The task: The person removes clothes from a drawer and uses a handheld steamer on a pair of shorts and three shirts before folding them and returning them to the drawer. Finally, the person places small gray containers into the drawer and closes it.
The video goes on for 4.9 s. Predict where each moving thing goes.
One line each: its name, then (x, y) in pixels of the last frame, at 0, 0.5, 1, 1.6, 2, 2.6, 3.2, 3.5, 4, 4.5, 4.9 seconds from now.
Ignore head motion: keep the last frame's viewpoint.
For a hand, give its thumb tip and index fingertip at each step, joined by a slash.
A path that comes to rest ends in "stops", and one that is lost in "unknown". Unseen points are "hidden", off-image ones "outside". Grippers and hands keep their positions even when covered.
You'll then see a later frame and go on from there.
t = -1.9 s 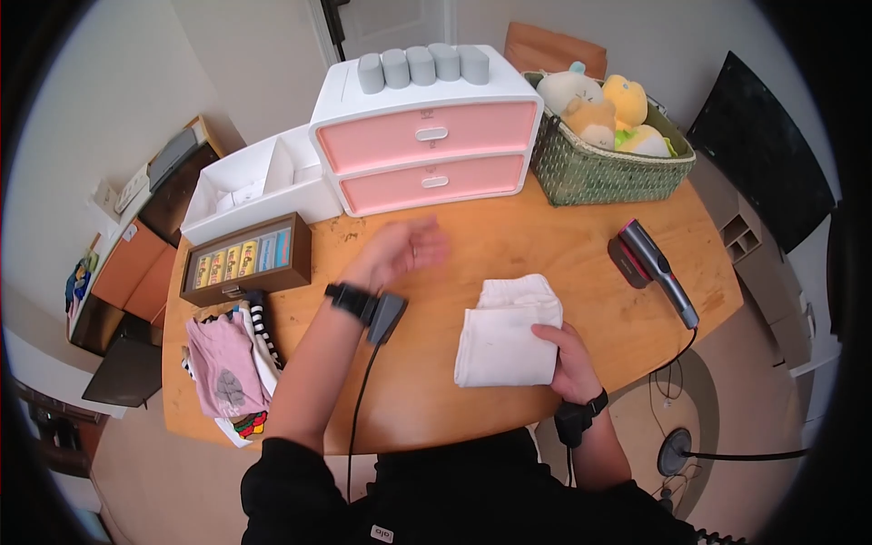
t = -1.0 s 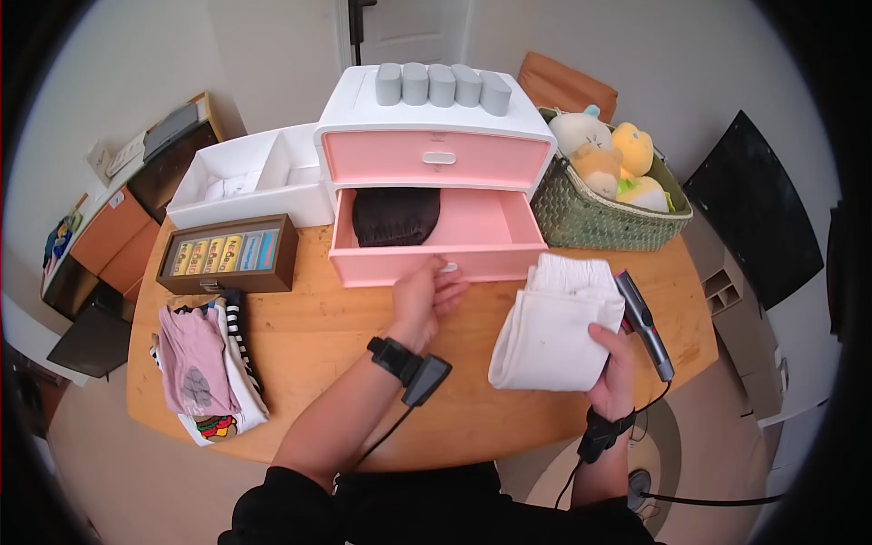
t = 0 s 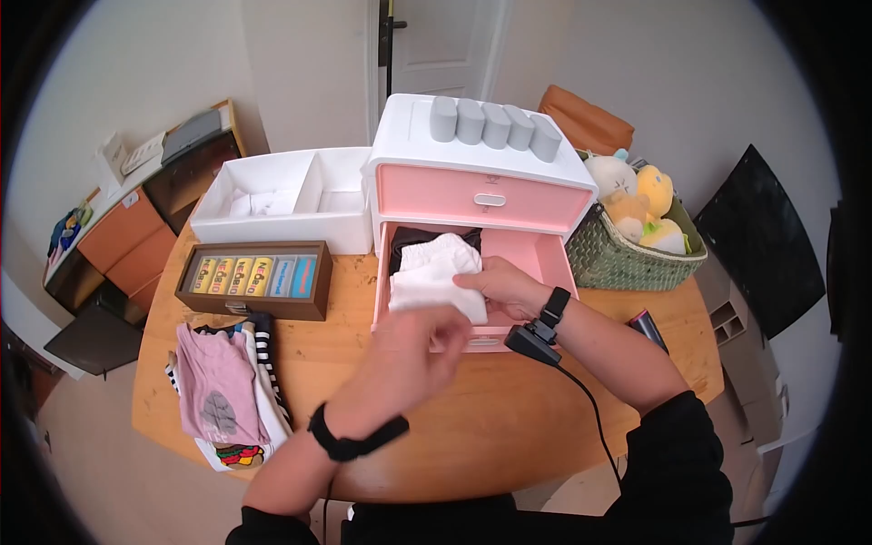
pink plastic drawer: (480, 327) (480, 327) (480, 327) (480, 327) (480, 327) (474, 248) stops
pink sleeveless shirt: (218, 384) (218, 384) (218, 384) (218, 384) (218, 384) (218, 384) (218, 384) (218, 384) (215, 391) (282, 406) (469, 394)
left hand: (457, 336)/(465, 330) (410, 299)/(409, 303) (397, 313)/(408, 293) (420, 322)/(421, 298) (438, 390)/(425, 373) (433, 308)/(418, 252) (285, 413)/(260, 378) (209, 409)/(184, 388) (181, 403)/(189, 401) (222, 421)/(248, 384) (394, 443)/(385, 435)
right hand: (452, 279)/(445, 279) (456, 275)/(474, 257) (455, 276)/(460, 237) (451, 280)/(463, 248) (497, 399)/(502, 390) (465, 291)/(476, 261) (492, 298)/(487, 298) (486, 301)/(484, 301) (323, 419)/(320, 413) (316, 347)/(295, 351) (495, 368)/(475, 359)

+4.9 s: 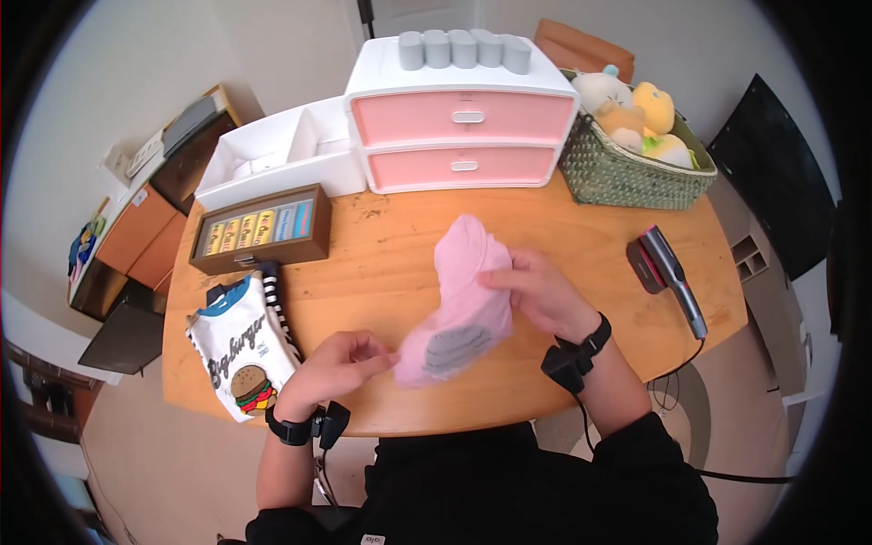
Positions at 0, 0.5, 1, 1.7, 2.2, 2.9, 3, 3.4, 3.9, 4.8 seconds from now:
pink sleeveless shirt: (462, 307) (510, 316) (526, 312) (485, 145) (469, 301) (462, 320) (461, 313) (464, 292) (464, 288) (459, 314)
left hand: (393, 366)/(387, 360) (462, 334)/(461, 319) (475, 328)/(467, 313) (406, 9)/(391, 15) (406, 424)/(412, 412) (433, 301)/(402, 251) (433, 283)/(403, 234) (429, 306)/(410, 229) (423, 412)/(428, 350) (402, 442)/(423, 426)
right hand: (480, 274)/(462, 268) (532, 296)/(522, 275) (572, 288)/(571, 252) (588, 37)/(596, 47) (556, 397)/(550, 387) (502, 265)/(506, 226) (503, 253)/(510, 214) (524, 258)/(530, 210) (542, 383)/(534, 337) (568, 409)/(562, 397)

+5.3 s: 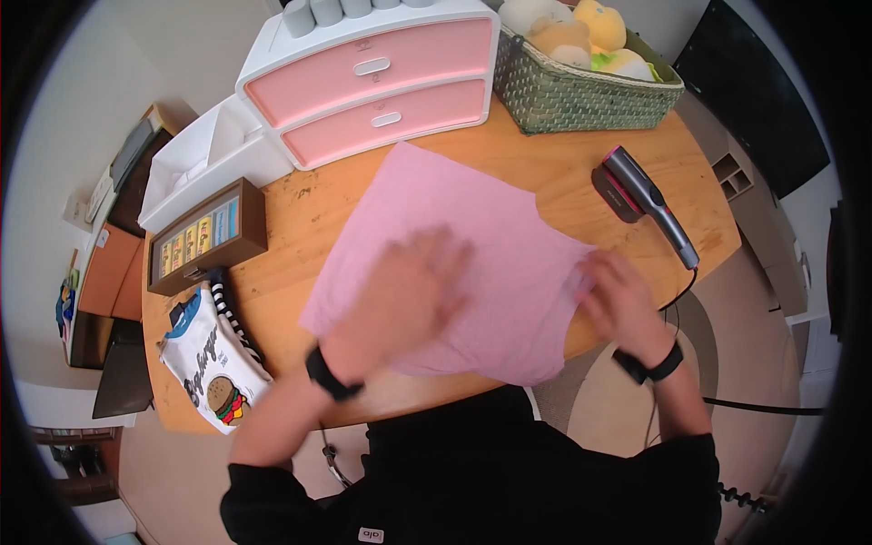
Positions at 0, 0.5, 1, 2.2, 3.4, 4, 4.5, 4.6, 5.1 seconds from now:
pink sleeveless shirt: (456, 270) (442, 265) (423, 252) (434, 298) (443, 286) (443, 284) (443, 286) (437, 293) (429, 303)
left hand: (461, 295)/(466, 248) (388, 255)/(339, 211) (398, 381)/(389, 319) (349, 418)/(352, 412) (332, 350)/(331, 356) (332, 329)/(330, 338) (328, 361)/(324, 359) (326, 370)/(323, 370) (328, 369)/(325, 373)
right hand: (581, 300)/(585, 270) (546, 284)/(545, 224) (545, 319)/(537, 268) (582, 359)/(575, 350) (581, 334)/(585, 330) (577, 317)/(582, 315) (575, 328)/(581, 319) (573, 326)/(580, 317) (580, 323)/(586, 321)

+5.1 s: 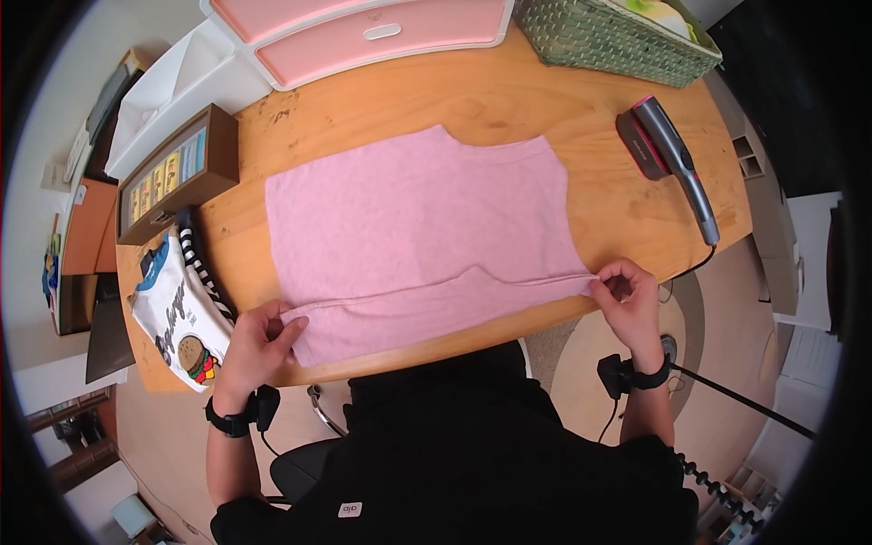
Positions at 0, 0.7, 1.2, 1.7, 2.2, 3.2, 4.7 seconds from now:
pink sleeveless shirt: (422, 245) (409, 242) (403, 240) (399, 241) (415, 241) (395, 267) (427, 257)
left hand: (304, 321)/(301, 325) (300, 313)/(297, 319) (296, 312)/(291, 325) (281, 317)/(276, 326) (279, 182)/(280, 154) (272, 277)/(270, 273) (330, 277)/(340, 260)
right hand: (593, 283)/(599, 283) (485, 280)/(496, 274) (482, 269)/(493, 265) (489, 264)/(492, 257) (438, 140)/(435, 125) (481, 214)/(483, 208) (561, 161)/(556, 153)

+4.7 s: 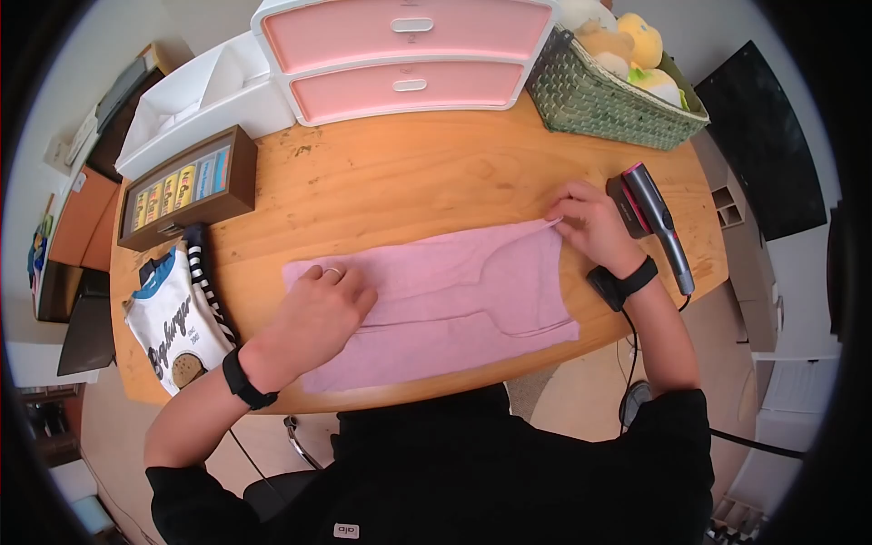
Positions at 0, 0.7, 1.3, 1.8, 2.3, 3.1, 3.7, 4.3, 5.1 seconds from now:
pink sleeveless shirt: (436, 302) (446, 301) (444, 303) (445, 303) (436, 306) (431, 295) (435, 276) (426, 280) (429, 290)
left hand: (344, 313)/(354, 299) (305, 321)/(309, 317) (304, 327)/(308, 320) (295, 330)/(297, 325) (296, 302)/(292, 292) (285, 256)/(278, 252) (292, 274)/(278, 276) (324, 387)/(307, 389) (323, 376)/(308, 370)
right hand: (557, 223)/(554, 216) (587, 251)/(562, 220) (570, 245)/(561, 229) (572, 232)/(573, 226) (565, 238)/(568, 234) (551, 221)/(555, 219) (533, 173)/(536, 168) (430, 137)/(420, 124) (438, 413)/(428, 401)

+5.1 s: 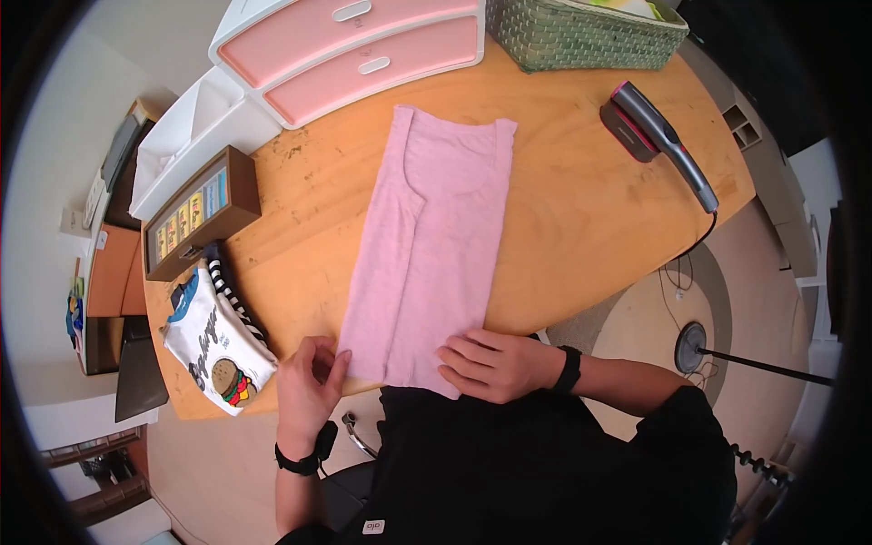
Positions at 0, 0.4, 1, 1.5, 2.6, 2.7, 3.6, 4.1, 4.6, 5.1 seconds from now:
pink sleeveless shirt: (433, 251) (444, 262) (448, 270) (440, 224) (438, 189) (438, 188) (439, 190) (440, 190) (407, 85) (444, 215)
left hand: (346, 354)/(331, 351) (395, 404)/(398, 382) (387, 385)/(401, 375) (364, 245)/(377, 252) (368, 151)/(379, 157) (369, 153)/(378, 159) (380, 149)/(371, 131) (375, 155)/(366, 150) (335, 142)/(333, 130) (421, 312)/(411, 302)
right hand: (464, 375)/(451, 364) (524, 371)/(510, 360) (538, 362)/(519, 359) (515, 223)/(505, 226) (486, 133)/(483, 145) (487, 128)/(487, 142) (474, 133)/(477, 106) (477, 136)/(479, 124) (504, 98)/(502, 77) (525, 282)/(526, 265)

